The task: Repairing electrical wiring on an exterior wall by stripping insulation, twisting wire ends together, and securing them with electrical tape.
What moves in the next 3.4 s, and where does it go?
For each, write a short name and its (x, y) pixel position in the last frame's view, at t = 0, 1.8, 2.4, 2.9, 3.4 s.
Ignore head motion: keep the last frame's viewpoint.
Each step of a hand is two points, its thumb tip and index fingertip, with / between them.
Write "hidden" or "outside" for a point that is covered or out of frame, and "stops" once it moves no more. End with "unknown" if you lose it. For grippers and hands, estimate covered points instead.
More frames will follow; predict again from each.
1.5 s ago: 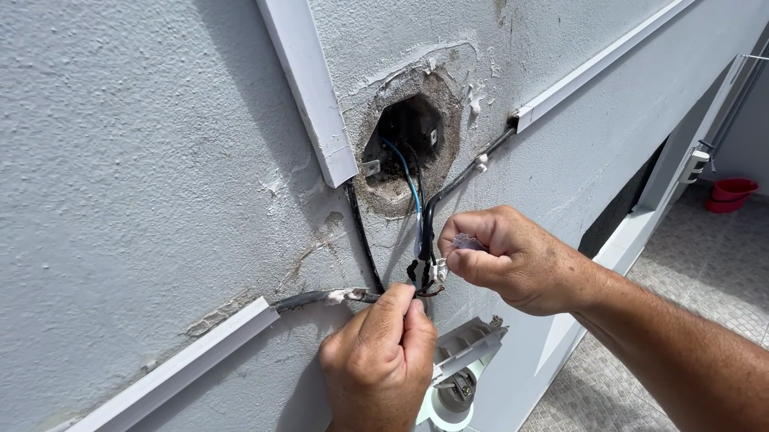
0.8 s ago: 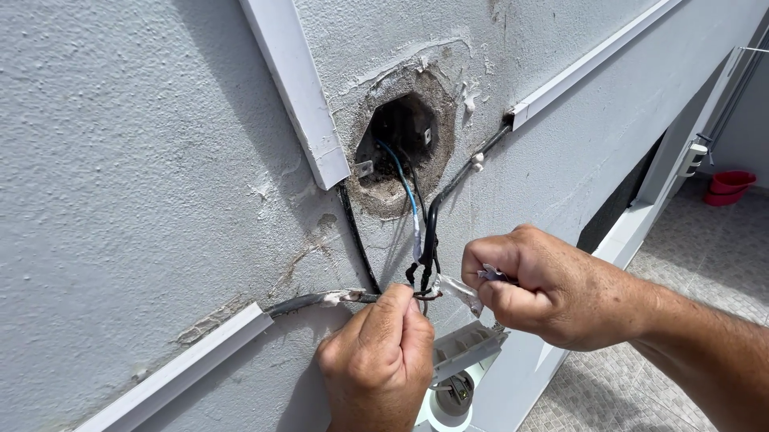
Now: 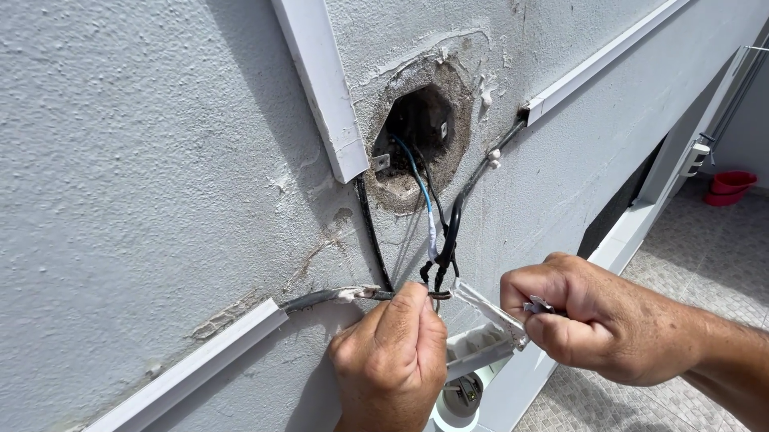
white electrical tape strip: (505, 318) outside outside outside outside
black spliced wire bundle: (437, 293) (412, 288) stops
left hand: (418, 295)/(425, 288) outside outside outside outside
right hand: (519, 327)/(544, 340) outside outside outside outside

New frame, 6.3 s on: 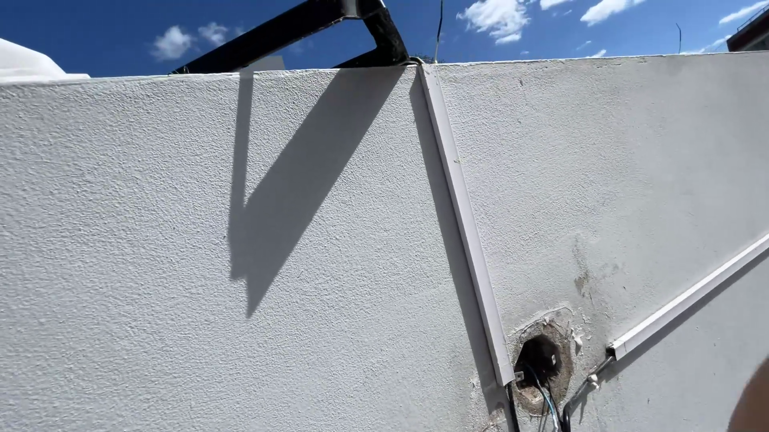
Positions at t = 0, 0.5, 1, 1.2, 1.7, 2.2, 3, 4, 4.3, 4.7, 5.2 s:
right hand: (490, 54)/(479, 26) (535, 84)/(524, 77) (666, 409)/(672, 405) outside outside outside outside outside outside outside outside

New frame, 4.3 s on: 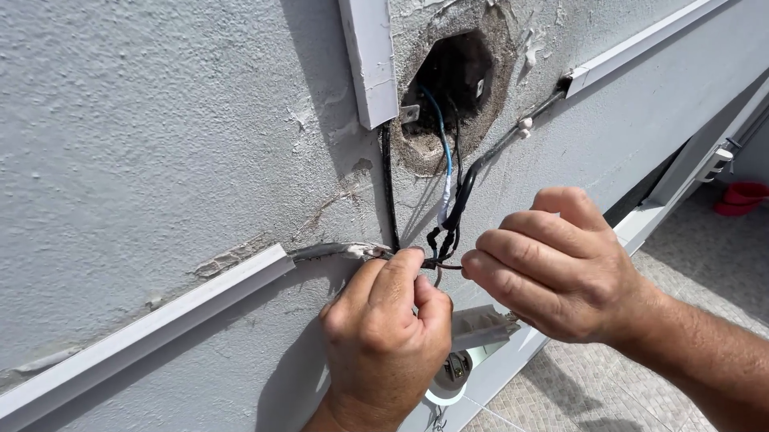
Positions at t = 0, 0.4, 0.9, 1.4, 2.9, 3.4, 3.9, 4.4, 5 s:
black spliced wire bundle: (439, 265) (439, 261) (436, 263) (440, 263) (474, 264) (464, 264) (464, 265) (458, 265) (445, 266)
left hand: (406, 277)/(419, 252) (408, 274)/(421, 254) (408, 275)/(421, 256) (403, 279)/(424, 257) (446, 264)/(451, 269) (439, 265)/(447, 277) (435, 261)/(447, 274) (440, 259)/(441, 294) (449, 264)/(448, 254)
right hand: (472, 265)/(478, 266) (469, 260)/(485, 265) (472, 255)/(484, 261) (470, 254)/(483, 267) (506, 263)/(481, 253) (520, 214)/(524, 225) (486, 253)/(485, 255) (485, 226)/(513, 271) (462, 236)/(486, 265)

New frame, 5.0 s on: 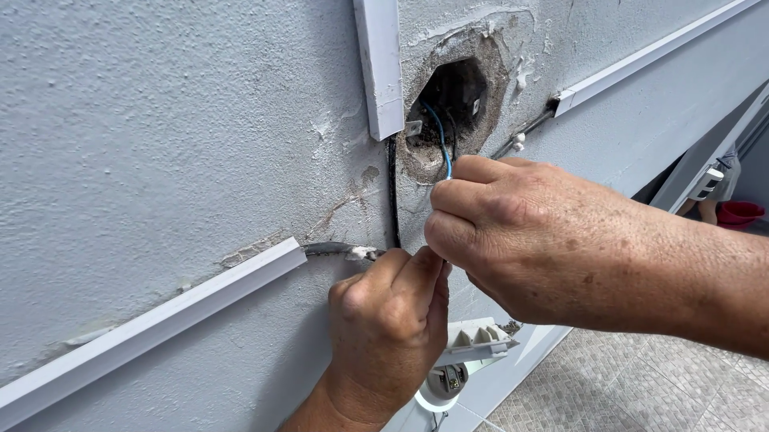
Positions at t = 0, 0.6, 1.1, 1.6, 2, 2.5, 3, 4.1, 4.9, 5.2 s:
black spliced wire bundle: (440, 257) (447, 259) (453, 255) (451, 259) (452, 260) (455, 254) (463, 239) (462, 241) (459, 250) (461, 250)
left hand: (444, 260)/(443, 250) (428, 263)/(436, 274) (428, 263)/(430, 294) (433, 262)/(440, 282) (434, 259)/(439, 287) (459, 253)/(449, 252) (455, 249)/(462, 243) (443, 260)/(448, 258) (454, 262)/(459, 266) (463, 261)/(460, 264)
right hand: (455, 233)/(476, 260) (476, 223)/(467, 249) (462, 197)/(464, 220) (471, 233)/(456, 242) (458, 221)/(454, 246) (470, 221)/(463, 244) (462, 193)/(465, 222) (502, 222)/(491, 235) (462, 252)/(478, 259) (466, 259)/(481, 269)

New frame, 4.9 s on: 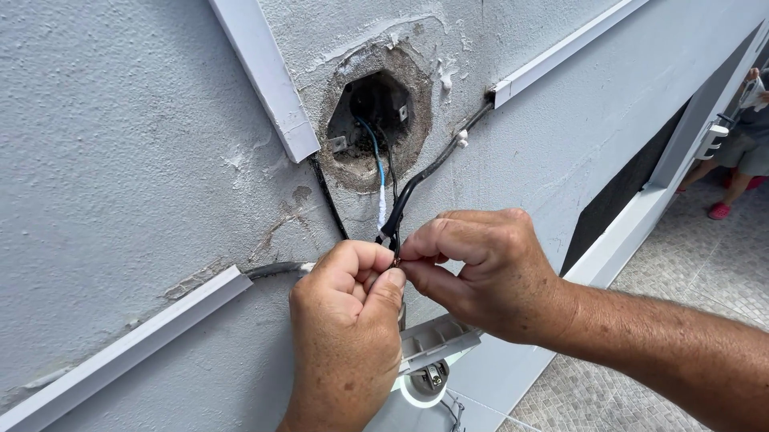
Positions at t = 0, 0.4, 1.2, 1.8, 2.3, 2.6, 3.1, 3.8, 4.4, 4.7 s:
black spliced wire bundle: (395, 258) (398, 258) (390, 258) (376, 265) (372, 268) (380, 272) (370, 267) (361, 265) (370, 267) (361, 269)
left hand: (396, 270)/(401, 273) (402, 268)/(399, 271) (368, 259)/(381, 267) (370, 264)/(376, 274) (375, 264)/(372, 275) (360, 268)/(372, 291) (371, 270)/(372, 292) (363, 268)/(361, 292) (366, 265)/(366, 294) (365, 266)/(365, 284)
right hand: (396, 261)/(410, 266) (403, 266)/(417, 274) (398, 261)/(414, 269) (390, 263)/(376, 256) (371, 244)/(383, 252) (383, 247)/(397, 258) (356, 242)/(374, 247) (356, 269)/(369, 259) (365, 253)/(371, 260) (356, 248)/(356, 256)

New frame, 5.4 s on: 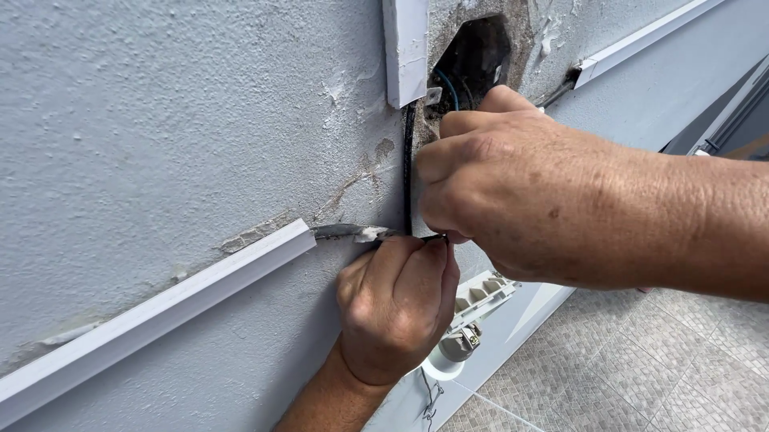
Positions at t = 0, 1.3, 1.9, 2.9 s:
black spliced wire bundle: (442, 238) (447, 234) (449, 230) (421, 237)
left hand: (444, 239)/(438, 263) (445, 234)/(444, 262) (448, 232)/(448, 254) (441, 248)/(440, 284)
right hand: (481, 218)/(481, 249) (462, 219)/(489, 244) (465, 228)/(456, 226) (466, 227)/(504, 253)

